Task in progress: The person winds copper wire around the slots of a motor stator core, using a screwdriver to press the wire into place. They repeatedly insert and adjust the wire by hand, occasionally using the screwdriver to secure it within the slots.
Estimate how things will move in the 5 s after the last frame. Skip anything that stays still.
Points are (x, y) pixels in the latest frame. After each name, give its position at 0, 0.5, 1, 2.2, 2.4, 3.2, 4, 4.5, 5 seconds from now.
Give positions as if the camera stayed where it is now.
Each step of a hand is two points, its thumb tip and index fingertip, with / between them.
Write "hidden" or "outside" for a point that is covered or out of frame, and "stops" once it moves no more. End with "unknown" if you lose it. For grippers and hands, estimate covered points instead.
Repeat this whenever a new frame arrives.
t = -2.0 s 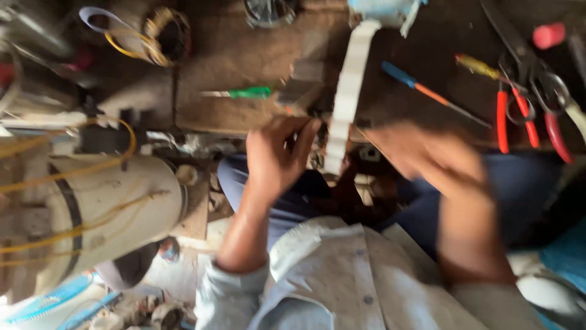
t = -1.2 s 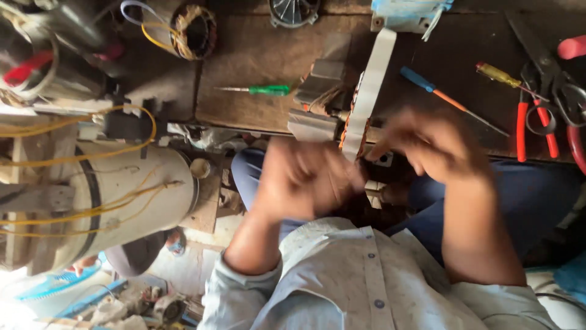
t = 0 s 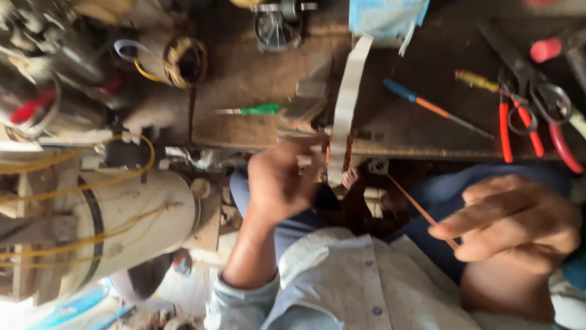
thin copper winding wire: (419, 207) (406, 195) (391, 186) (354, 132) (398, 194) (362, 135) (356, 167) (365, 168) (357, 170)
left hand: (318, 156)/(319, 146) (329, 164)/(330, 156) (341, 187)/(339, 182) (322, 139)/(318, 157) (334, 165)/(334, 161) (325, 137)/(320, 139) (378, 217)/(383, 209) (366, 193)/(364, 188) (354, 179)/(358, 179)
right hand: (442, 200)/(420, 177) (419, 201)/(404, 190) (442, 203)/(426, 191) (366, 124)/(358, 125) (432, 198)/(416, 201) (384, 139)/(376, 138) (428, 184)/(414, 183) (409, 171)/(397, 165) (395, 162)/(379, 165)

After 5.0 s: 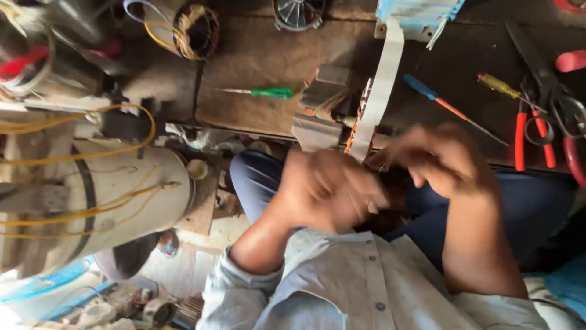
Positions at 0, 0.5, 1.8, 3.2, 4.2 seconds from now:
thin copper winding wire: (374, 165) (378, 159) (439, 202) (386, 127) (382, 125)
left hand: (373, 174)/(377, 175) (358, 154)/(360, 158) (376, 186)/(384, 180) (345, 127)/(344, 123) (349, 124)/(344, 124)
right hand: (413, 161)/(395, 162) (398, 147)/(386, 148) (468, 197)/(457, 193) (419, 136)/(412, 133) (399, 139)/(391, 137)

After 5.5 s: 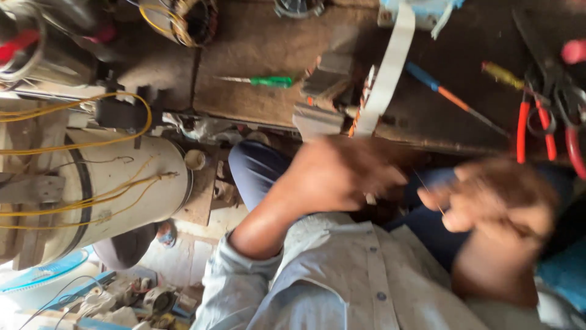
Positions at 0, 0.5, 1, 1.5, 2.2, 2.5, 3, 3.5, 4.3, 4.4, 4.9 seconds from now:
blue-handled screwdriver with orange shaft: (455, 99) (455, 99) (455, 99) (455, 99) (455, 99) (455, 99) (455, 99) (469, 121) (472, 147) (472, 144) (480, 145)
thin copper winding wire: (425, 186) (422, 178) (417, 147) (387, 115) (397, 127) hidden hidden hidden hidden hidden hidden
left hand: (368, 189)/(384, 184) (383, 182)/(387, 178) (340, 104)/(336, 102) (345, 111)/(345, 107) (346, 114)/(346, 105) (331, 127)/(329, 102) (327, 184)/(328, 92) (343, 193)/(343, 104) (357, 155)/(353, 121) (355, 155)/(351, 120) (351, 157)/(347, 124)
right hand: (476, 203)/(463, 191) (477, 198)/(456, 186) (469, 190)/(446, 182) (414, 119)/(407, 117) (449, 135)/(446, 133) (479, 184)/(479, 171) (470, 123)/(476, 108) (476, 132)/(493, 122) (458, 142)/(456, 131) (454, 137)/(450, 131) (452, 145)/(429, 142)

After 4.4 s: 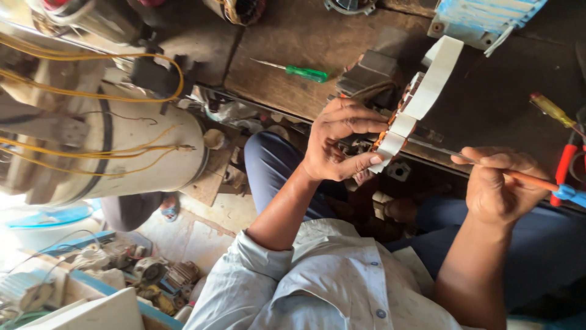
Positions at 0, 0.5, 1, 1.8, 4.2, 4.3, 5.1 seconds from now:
blue-handled screwdriver with orange shaft: (513, 173) (516, 177) (488, 174) (473, 174) (508, 136) (510, 143) (499, 145)
left hand: (379, 162)/(383, 126) (374, 164)/(377, 129) (372, 164)/(375, 129) (367, 145)/(368, 112) (394, 169)/(395, 121) (393, 169)/(395, 121) (381, 175)/(388, 132)
right hand: (488, 167)/(485, 159) (484, 174)/(460, 166) (430, 164)/(435, 160) (428, 155)/(438, 150) (476, 156)/(492, 151) (488, 158)/(505, 154) (453, 148)/(461, 147)

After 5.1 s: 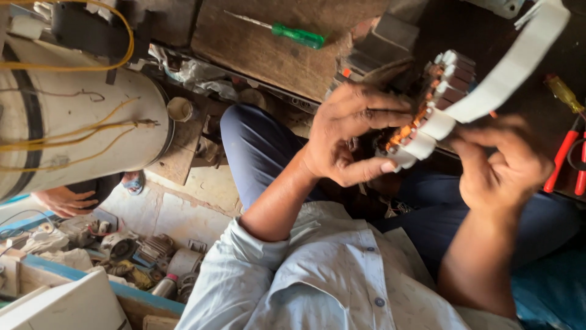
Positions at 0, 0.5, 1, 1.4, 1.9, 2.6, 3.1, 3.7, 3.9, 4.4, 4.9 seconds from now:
thin copper winding wire: (452, 134) (448, 194) (432, 167) (486, 234) (468, 219) (432, 116) (434, 124) (473, 206) (414, 164) (422, 130) (418, 122)
left hand: (392, 168)/(402, 119) (384, 187)/(403, 108) (415, 249)/(437, 236) (438, 224)/(458, 217) (406, 204)/(410, 196) (402, 110)/(388, 123) (396, 101)/(389, 105) (390, 167)/(390, 175) (429, 205)/(435, 195) (426, 136)/(393, 141) (399, 115)/(387, 139)
right hand: (458, 130)/(468, 130) (453, 206)/(456, 199) (470, 207)/(461, 206) (520, 265)/(499, 257) (525, 247)/(509, 233) (437, 133)/(424, 122) (456, 136)/(441, 130) (523, 236)/(510, 237) (447, 175)/(437, 174) (436, 161)/(424, 164) (433, 141)/(424, 134)

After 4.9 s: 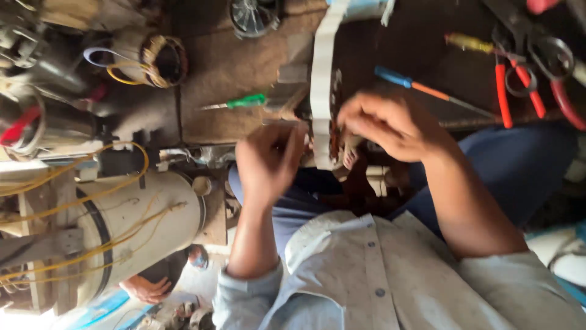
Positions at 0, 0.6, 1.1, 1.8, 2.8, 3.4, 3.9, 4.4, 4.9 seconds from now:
thin copper winding wire: (337, 123) (377, 155) (379, 156) (336, 152) (345, 115) (371, 154) (386, 151) (386, 166) (393, 167)
left hand: (307, 128)/(309, 148) (302, 128)/(299, 130) (291, 127)/(290, 138) (321, 154)/(300, 172) (306, 122)/(303, 130) (303, 129)/(302, 132) (305, 138)/(304, 132) (315, 143)/(313, 141) (310, 144)/(315, 127)
right hand: (367, 130)/(359, 127) (389, 143)/(372, 146) (406, 161)/(393, 159) (369, 145)/(363, 144) (364, 123)/(358, 124) (396, 161)/(385, 158) (410, 162)/(389, 151) (405, 175)/(393, 167) (414, 181)/(405, 178)

